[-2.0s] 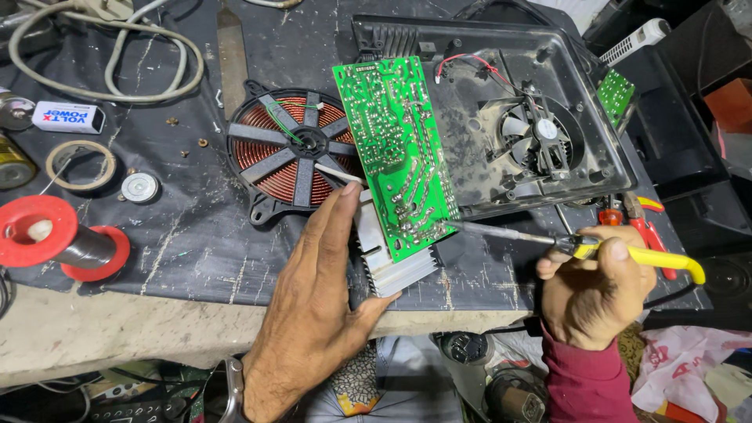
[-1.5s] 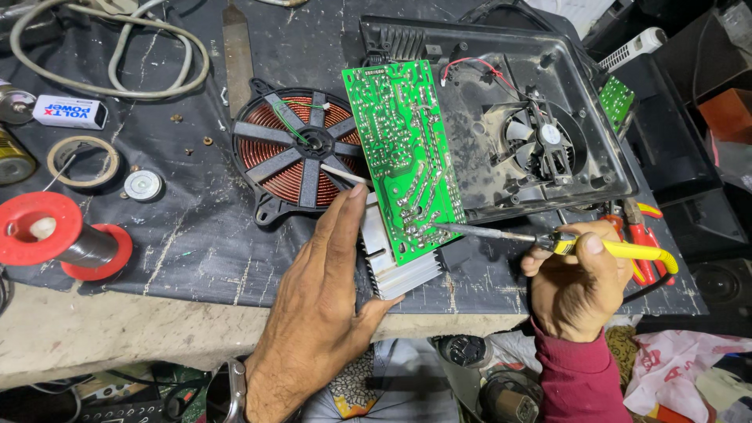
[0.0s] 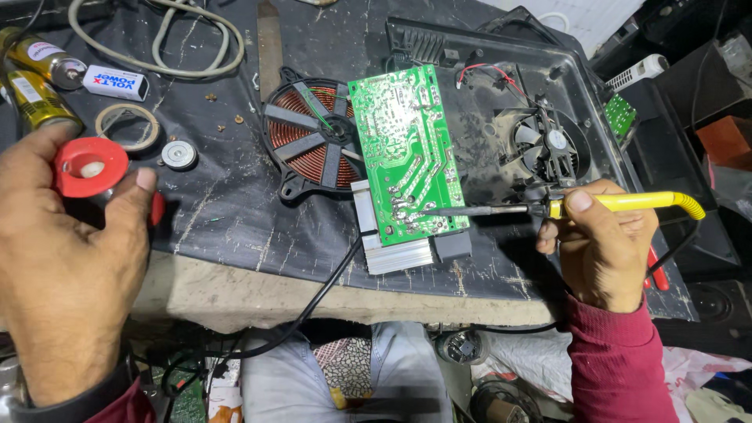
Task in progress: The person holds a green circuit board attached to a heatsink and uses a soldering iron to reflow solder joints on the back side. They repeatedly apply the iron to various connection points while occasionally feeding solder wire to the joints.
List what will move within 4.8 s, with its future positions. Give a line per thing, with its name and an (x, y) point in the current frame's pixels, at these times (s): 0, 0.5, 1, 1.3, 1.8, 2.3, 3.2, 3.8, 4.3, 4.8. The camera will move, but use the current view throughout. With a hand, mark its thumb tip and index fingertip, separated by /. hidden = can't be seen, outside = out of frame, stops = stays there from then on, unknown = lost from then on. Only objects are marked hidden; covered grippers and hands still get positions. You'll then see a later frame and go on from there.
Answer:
yellow soldering iron: (555, 209) (558, 213) (553, 213) (552, 213) (553, 213) (553, 214) (553, 214) (570, 217) (611, 241) (626, 267)
red spool of solder wire: (108, 183) (379, 248) (381, 260) (384, 259) (387, 256) (388, 256) (393, 257) (251, 203) (32, 172) (67, 178)
left hand: (147, 174)/(74, 133) (404, 253)/(383, 197) (395, 235)/(379, 214) (402, 231)/(387, 209) (406, 225)/(390, 203) (407, 229)/(389, 209) (412, 229)/(393, 209) (260, 210)/(215, 152) (52, 189)/(14, 187) (397, 286)/(327, 174)
right hand: (583, 196)/(570, 211) (583, 203)/(574, 214) (576, 204)/(569, 213) (576, 204)/(569, 216) (577, 205)/(568, 217) (577, 204)/(568, 216) (576, 205)/(567, 217) (601, 209)/(580, 223) (651, 240)/(620, 248) (667, 285)/(645, 271)

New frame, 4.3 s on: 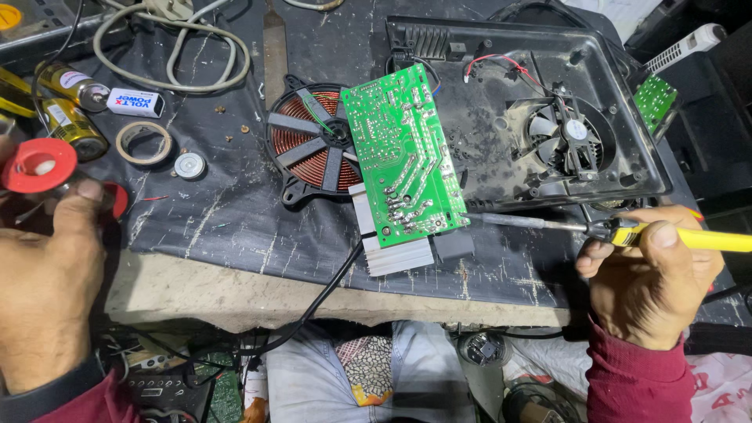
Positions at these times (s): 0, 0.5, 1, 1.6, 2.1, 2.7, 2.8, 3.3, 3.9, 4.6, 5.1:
yellow soldering iron: (623, 234) (639, 261) (585, 284) (571, 275) (568, 277) (572, 266) (573, 265) (575, 265) (593, 258) (592, 254) (629, 257)
red spool of solder wire: (66, 182) (80, 188) stops
left hand: (80, 197)/(50, 196) (392, 283)/(316, 174) (403, 273)/(351, 171) (399, 277)/(347, 170) (401, 276)/(347, 171) (400, 276)/(345, 170) (400, 277)/(345, 171) (402, 276)/(347, 170) stops
right hand: (666, 232)/(633, 242) (683, 280)/(662, 265) (606, 302)/(619, 284) (587, 293)/(604, 274) (583, 288)/(600, 271) (592, 281)/(605, 259) (592, 279)/(606, 255) (599, 280)/(612, 259) (626, 272)/(631, 258) (632, 270)/(628, 258) (675, 279)/(659, 261)

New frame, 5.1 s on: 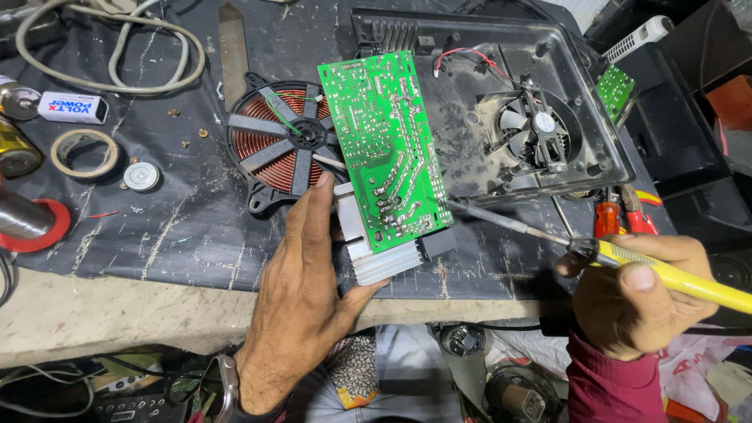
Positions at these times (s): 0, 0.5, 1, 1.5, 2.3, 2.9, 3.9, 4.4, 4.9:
yellow soldering iron: (603, 253) (629, 344) (626, 293) (638, 293) (684, 216) (687, 238) (542, 269) (537, 225) (526, 184)
green circuit board with heatsink: (385, 165) (364, 154) (362, 157) (354, 159) (358, 152) (366, 147) (368, 165) stops
left hand: (383, 284)/(315, 181) (369, 293)/(296, 194) (370, 293)/(299, 191) (360, 281)/(287, 171) (357, 276)/(288, 166) (376, 278)/(288, 161) (372, 286)/(298, 184) stops
right hand: (648, 273)/(630, 255) (616, 356)/(648, 354) (609, 302)/(641, 295) (632, 304)/(656, 289) (718, 203)/(697, 216) (701, 235)/(699, 239) (567, 286)/(566, 251) (573, 235)/(556, 214) (567, 187)/(547, 171)

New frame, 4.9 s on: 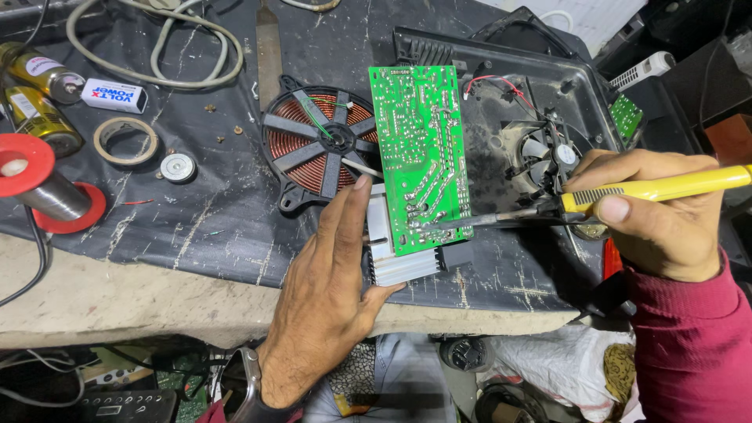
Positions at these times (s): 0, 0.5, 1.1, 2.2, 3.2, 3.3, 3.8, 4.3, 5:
yellow soldering iron: (569, 203) (589, 210) (579, 237) (593, 231) (577, 238) (580, 239) (578, 229) (574, 228) (569, 222)
right hand: (611, 209)/(589, 192) (632, 220)/(603, 202) (604, 252)/(592, 222) (618, 246)/(604, 215) (603, 254)/(592, 224) (605, 253)/(596, 224) (605, 243)/(593, 214) (599, 243)/(587, 214) (594, 237)/(587, 209)

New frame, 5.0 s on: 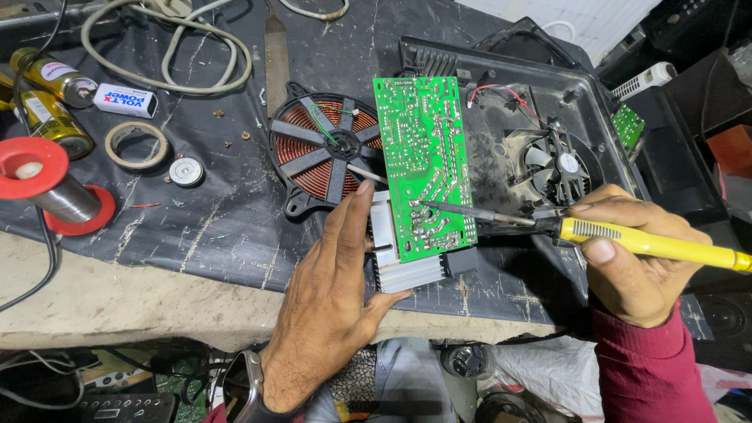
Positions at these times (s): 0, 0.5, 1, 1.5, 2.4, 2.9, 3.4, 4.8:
yellow soldering iron: (568, 229) (567, 223) (565, 215) (567, 206) (559, 193) (559, 190) (556, 187) (507, 63)
right hand: (591, 244)/(585, 217) (596, 238)/(581, 213) (599, 229)/(582, 208) (609, 217)/(583, 207) (604, 178)/(566, 186) (602, 177)/(566, 185) (600, 172)/(563, 183) (529, 18)/(502, 51)

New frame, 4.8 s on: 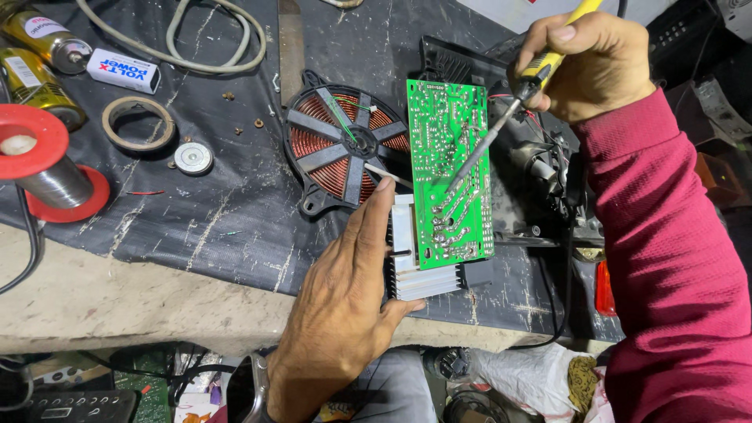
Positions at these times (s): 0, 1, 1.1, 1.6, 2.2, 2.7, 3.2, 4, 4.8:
yellow soldering iron: (533, 79) (519, 94) (519, 95) (518, 96) (555, 86) (631, 184) (631, 268) (599, 281) (600, 244)
right hand: (562, 37)/(530, 67) (551, 59)/(519, 82) (552, 60)/(520, 84) (547, 59)/(518, 83) (597, 51)/(558, 77) (699, 185)/(655, 184) (673, 295)/(657, 266) (632, 303)/(621, 271) (648, 249)/(606, 241)

